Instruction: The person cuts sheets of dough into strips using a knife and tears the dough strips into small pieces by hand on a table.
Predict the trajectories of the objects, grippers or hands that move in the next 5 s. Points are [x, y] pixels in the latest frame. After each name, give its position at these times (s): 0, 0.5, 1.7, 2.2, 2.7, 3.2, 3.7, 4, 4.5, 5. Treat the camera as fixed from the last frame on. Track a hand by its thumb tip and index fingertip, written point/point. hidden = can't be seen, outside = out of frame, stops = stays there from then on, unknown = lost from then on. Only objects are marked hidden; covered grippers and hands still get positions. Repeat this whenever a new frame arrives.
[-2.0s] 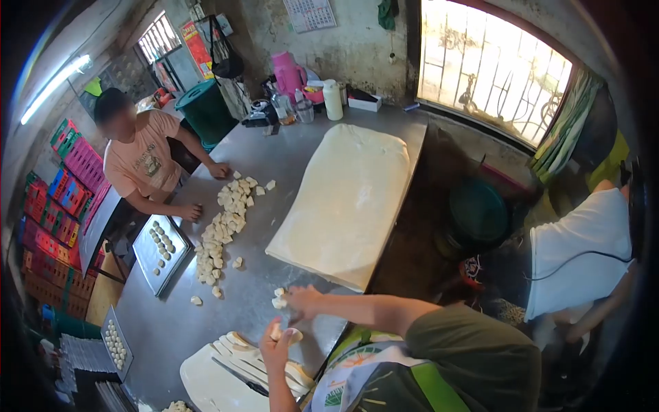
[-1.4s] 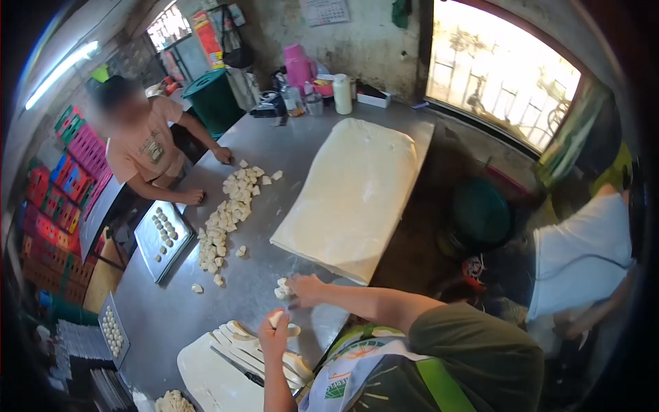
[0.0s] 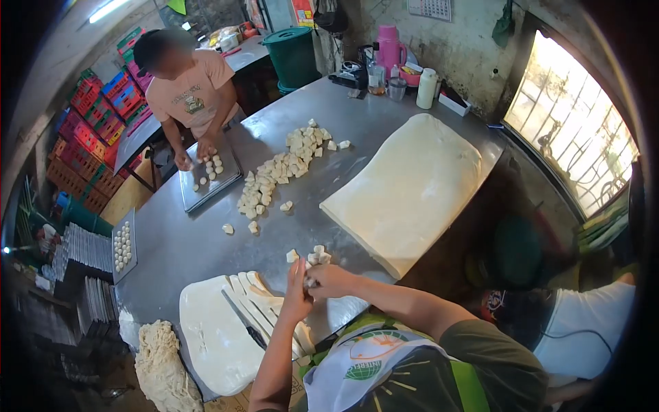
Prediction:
long dough strip: [308, 281] [300, 278] [297, 284] [303, 288] [286, 278] [296, 273] [290, 281] [294, 276] [296, 282] [299, 294]
left hand: [305, 275]/[304, 262] [306, 282]/[305, 267] [304, 289]/[302, 275] [306, 292]/[306, 281] [292, 285]/[291, 273] [292, 273]/[293, 264] [293, 280]/[294, 268] [298, 281]/[299, 266] [293, 273]/[291, 263] [304, 294]/[306, 279]
right hand: [306, 278]/[308, 265] [316, 273]/[320, 260] [311, 271]/[314, 257] [297, 277]/[304, 263] [285, 287]/[286, 273] [298, 294]/[298, 285] [302, 269]/[307, 260] [293, 284]/[294, 275] [296, 296]/[296, 288] [312, 271]/[317, 259]

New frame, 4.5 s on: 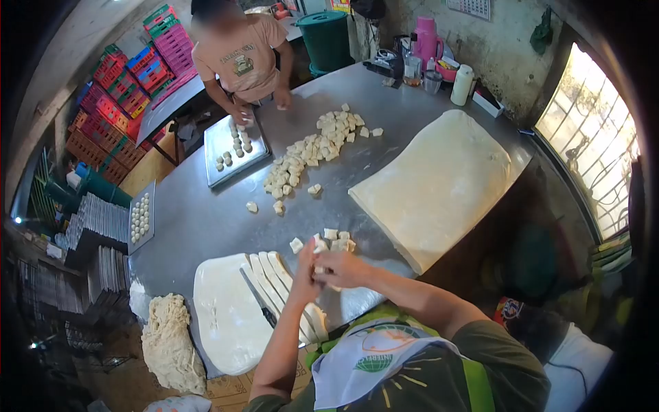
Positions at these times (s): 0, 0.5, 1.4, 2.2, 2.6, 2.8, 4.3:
long dough strip: [320, 267] [321, 280] [314, 261] [300, 280] [314, 251] [335, 270] [326, 249]
left hand: [318, 258]/[317, 247] [327, 280]/[330, 265] [317, 262]/[313, 243] [278, 255]/[277, 243] [318, 251]/[320, 234] [333, 273]/[338, 262] [330, 250]/[330, 238]
right hand: [319, 281]/[319, 273] [337, 257]/[343, 246] [311, 276]/[308, 262] [328, 308]/[320, 284] [318, 260]/[317, 241] [337, 250]/[346, 244] [337, 256]/[342, 242]

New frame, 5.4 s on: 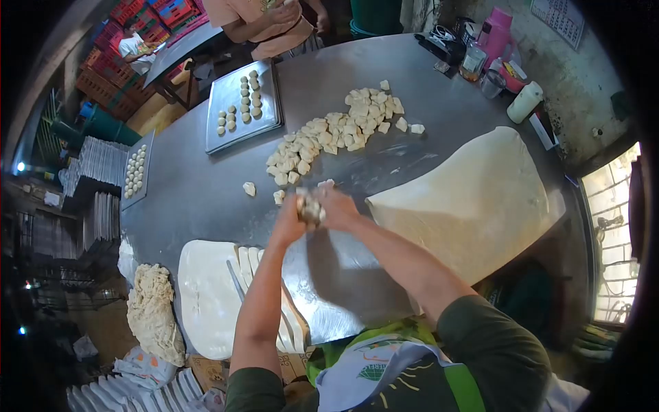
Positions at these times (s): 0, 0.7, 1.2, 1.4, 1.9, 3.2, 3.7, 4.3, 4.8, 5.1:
long dough strip: [286, 299] [286, 299] [291, 283] [340, 294] [371, 290] [309, 291] [324, 291] [322, 274] [324, 281] [332, 287]
handful of small dough pieces: [310, 209] [310, 142] [310, 142] [310, 142] [310, 142] hidden hidden hidden hidden hidden
left hand: [307, 221]/[302, 196] [298, 335]/[305, 319] [275, 305]/[264, 283] [300, 314]/[278, 294] [325, 331]/[313, 319] [325, 321]/[312, 301] [351, 317]/[352, 303] [336, 294]/[338, 271] [345, 302]/[348, 286] [348, 304]/[352, 292]
right hand: [316, 218]/[310, 190] [296, 293]/[301, 290] [294, 298]/[296, 290] [364, 312]/[369, 304] [423, 305]/[436, 296] [310, 347]/[314, 334] [336, 328]/[341, 313] [325, 309]/[331, 296] [332, 314]/[338, 305] [369, 290]/[377, 281]

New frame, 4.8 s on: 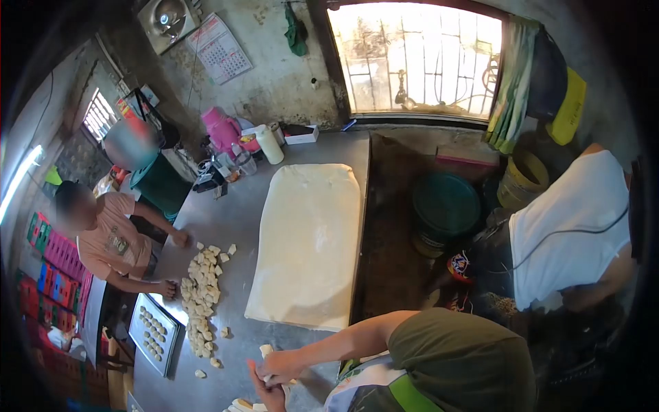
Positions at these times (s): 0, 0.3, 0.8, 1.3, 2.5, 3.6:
long dough strip: [270, 377] [290, 375] [265, 368] [258, 383] [255, 385] [264, 399]
small cluster of dough pieces: [267, 351] [267, 351] [267, 351] [267, 351] [267, 351] [258, 363]
left hand: [274, 374]/[264, 365] [291, 374]/[288, 366] [274, 373]/[274, 371] [262, 379]/[256, 372] [257, 380]/[247, 372] [276, 395]/[264, 385]
right hand: [274, 386]/[273, 379] [281, 355]/[281, 347] [261, 378]/[259, 367] [259, 392]/[256, 383] [255, 392]/[252, 381] [272, 377]/[263, 365]

